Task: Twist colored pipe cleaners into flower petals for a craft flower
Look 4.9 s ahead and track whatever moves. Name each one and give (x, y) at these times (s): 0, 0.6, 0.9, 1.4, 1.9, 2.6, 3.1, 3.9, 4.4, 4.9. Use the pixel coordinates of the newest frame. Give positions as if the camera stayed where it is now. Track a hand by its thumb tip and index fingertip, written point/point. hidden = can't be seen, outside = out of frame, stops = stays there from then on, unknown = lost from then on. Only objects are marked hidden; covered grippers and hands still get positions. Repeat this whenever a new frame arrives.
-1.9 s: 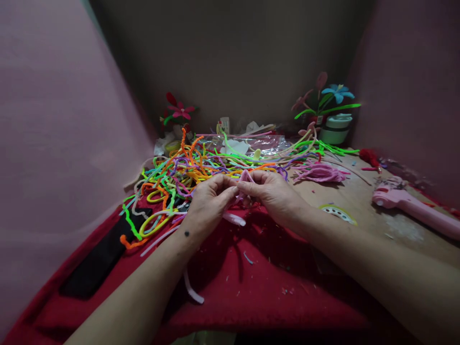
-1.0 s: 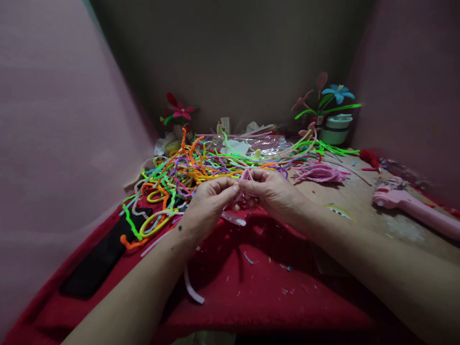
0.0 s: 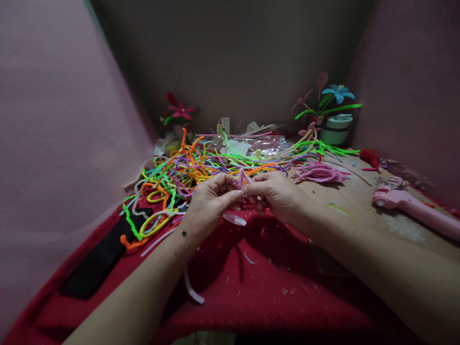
pink pipe cleaner petal: (241, 181) (244, 193) (240, 192) (241, 189) (241, 189) (245, 187) (240, 180) (231, 182) (239, 175) (238, 176)
left hand: (248, 192)/(243, 187) (244, 187)/(239, 193) (241, 186)/(232, 193) (231, 188)/(229, 196) (240, 189)/(239, 184) (244, 196)/(239, 205) (240, 180)/(235, 177) (234, 177)/(233, 181) (243, 192)/(239, 200) (242, 191)/(238, 196)
right hand: (243, 193)/(253, 198) (240, 179)/(247, 187) (236, 181)/(245, 190) (243, 176)/(246, 184) (240, 178)/(248, 186) (246, 173)/(254, 189) (238, 182)/(247, 199) (232, 193)/(236, 201) (241, 183)/(243, 190) (242, 185)/(247, 194)

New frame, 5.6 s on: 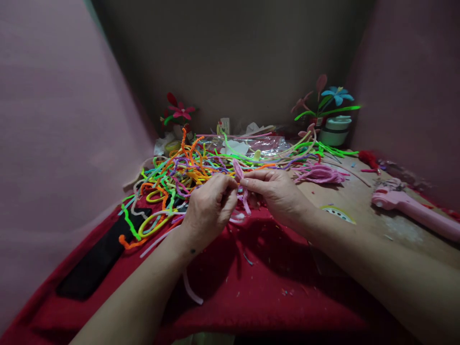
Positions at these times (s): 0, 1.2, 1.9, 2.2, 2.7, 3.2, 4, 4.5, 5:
pink pipe cleaner petal: (239, 175) (239, 179) (237, 184) (235, 184) (236, 184) (235, 186) (238, 188) stops
left hand: (235, 191)/(238, 194) (243, 187)/(240, 186) (241, 179)/(239, 187) (240, 178)/(240, 185) (244, 183)/(243, 179) (245, 184)/(242, 192) (246, 190)/(243, 195) (241, 186)/(244, 192) (235, 178)/(237, 182)
right hand: (239, 180)/(241, 189) (240, 183)/(242, 198) (238, 188)/(246, 205) (237, 185)/(242, 191) (240, 194)/(248, 198) (241, 198)/(245, 198) (231, 199)/(240, 206) (235, 202)/(246, 210) (237, 201)/(246, 208)

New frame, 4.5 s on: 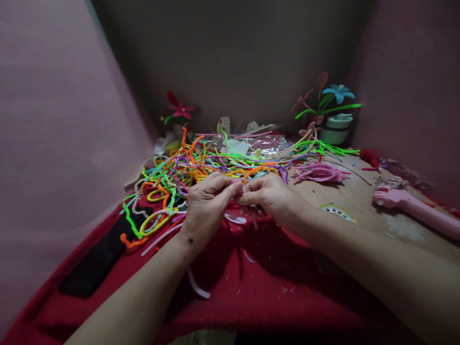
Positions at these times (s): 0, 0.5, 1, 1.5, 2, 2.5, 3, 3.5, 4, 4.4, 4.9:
pink pipe cleaner petal: (239, 190) (239, 187) (238, 190) (242, 180) (242, 176) (243, 177) (242, 180) (240, 191) (239, 190) (240, 184) (244, 188)
left hand: (241, 185)/(244, 190) (235, 176)/(237, 181) (236, 183)/(235, 189) (236, 184)/(236, 195) (244, 186)/(238, 195) (243, 189)/(238, 196) (237, 178)/(234, 185) (245, 188)/(241, 194) (238, 184)/(238, 190) (242, 185)/(242, 193) (246, 181)/(245, 186)
right hand: (236, 200)/(246, 209) (237, 199)/(246, 206) (232, 202)/(242, 208) (234, 186)/(242, 199) (235, 184)/(244, 197) (236, 183)/(245, 196) (237, 187)/(245, 200) (240, 195)/(245, 207) stops

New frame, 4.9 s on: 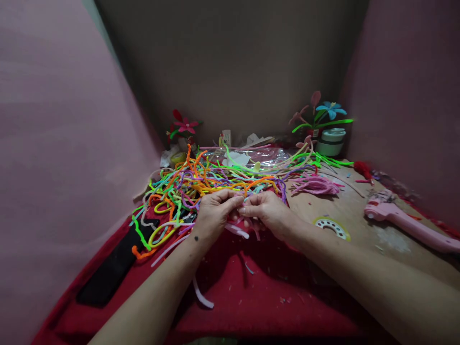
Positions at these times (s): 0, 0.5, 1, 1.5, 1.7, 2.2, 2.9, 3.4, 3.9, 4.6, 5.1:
pink pipe cleaner petal: (244, 203) (244, 202) (242, 197) (244, 194) (243, 199) (244, 195) (251, 187) (254, 187) (262, 184) (257, 183) (250, 190)
left hand: (246, 197)/(245, 201) (243, 200)/(244, 205) (238, 184)/(240, 198) (248, 213)/(245, 219) (243, 217)/(246, 223) (243, 211)/(243, 216) (255, 209)/(251, 212) (260, 211)/(256, 218) (261, 208)/(256, 219) (264, 210)/(258, 220) (247, 192)/(247, 209)
right hand: (239, 211)/(246, 219) (239, 213)/(247, 222) (239, 204)/(246, 214) (241, 198)/(250, 210) (241, 204)/(249, 215) (242, 198)/(249, 212) (246, 190)/(252, 197) (245, 189)/(256, 201) (253, 178)/(262, 188) (251, 184)/(257, 193) (244, 193)/(250, 203)

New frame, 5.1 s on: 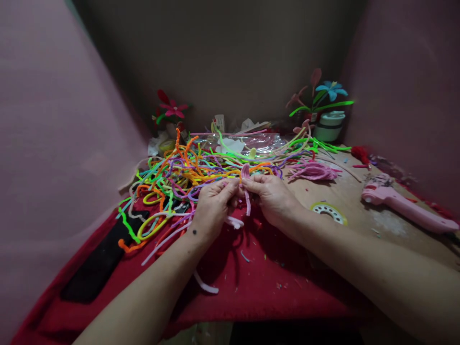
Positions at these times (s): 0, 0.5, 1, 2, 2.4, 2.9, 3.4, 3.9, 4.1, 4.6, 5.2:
pink pipe cleaner petal: (245, 176) (237, 184) (234, 187) (237, 194) (238, 194) (237, 194) (241, 182) stops
left hand: (242, 179)/(242, 197) (233, 180)/(234, 186) (237, 184)/(238, 193) (238, 192)/(244, 196) (236, 192)/(240, 195) (236, 190)/(238, 192) (240, 191)/(239, 198) (238, 195)/(241, 198) (238, 194)/(241, 200) (241, 194)/(241, 202) (237, 189)/(234, 191)
right hand: (239, 180)/(246, 191) (233, 189)/(245, 199) (242, 174)/(238, 197) (234, 204)/(241, 210) (234, 206)/(245, 211) (235, 205)/(244, 210) (235, 188)/(245, 196) (238, 194)/(246, 198) (240, 196)/(245, 197) (241, 191)/(247, 195) (240, 190)/(243, 195)

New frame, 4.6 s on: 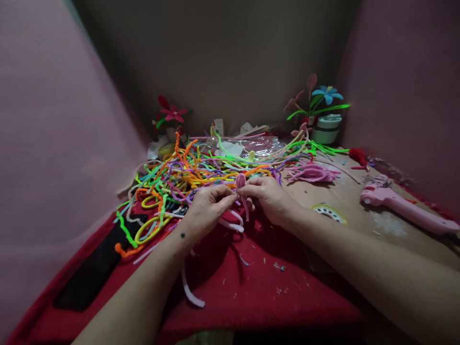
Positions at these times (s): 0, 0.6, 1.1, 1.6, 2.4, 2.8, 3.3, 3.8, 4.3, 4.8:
left hand: (240, 197)/(239, 205) (235, 191)/(232, 193) (244, 194)/(235, 204) (242, 199)/(232, 209) (244, 192)/(241, 194) (240, 192)/(237, 194) (235, 193)/(236, 197) (238, 195)/(236, 196) (236, 192)/(237, 195) (229, 201)/(230, 198)
right hand: (239, 193)/(245, 197) (238, 192)/(241, 197) (240, 189)/(239, 193) (243, 185)/(247, 191) (238, 186)/(240, 195) (239, 190)/(244, 200) (238, 193)/(244, 196) (233, 192)/(237, 194) (236, 188)/(240, 189) (229, 198)/(228, 192)

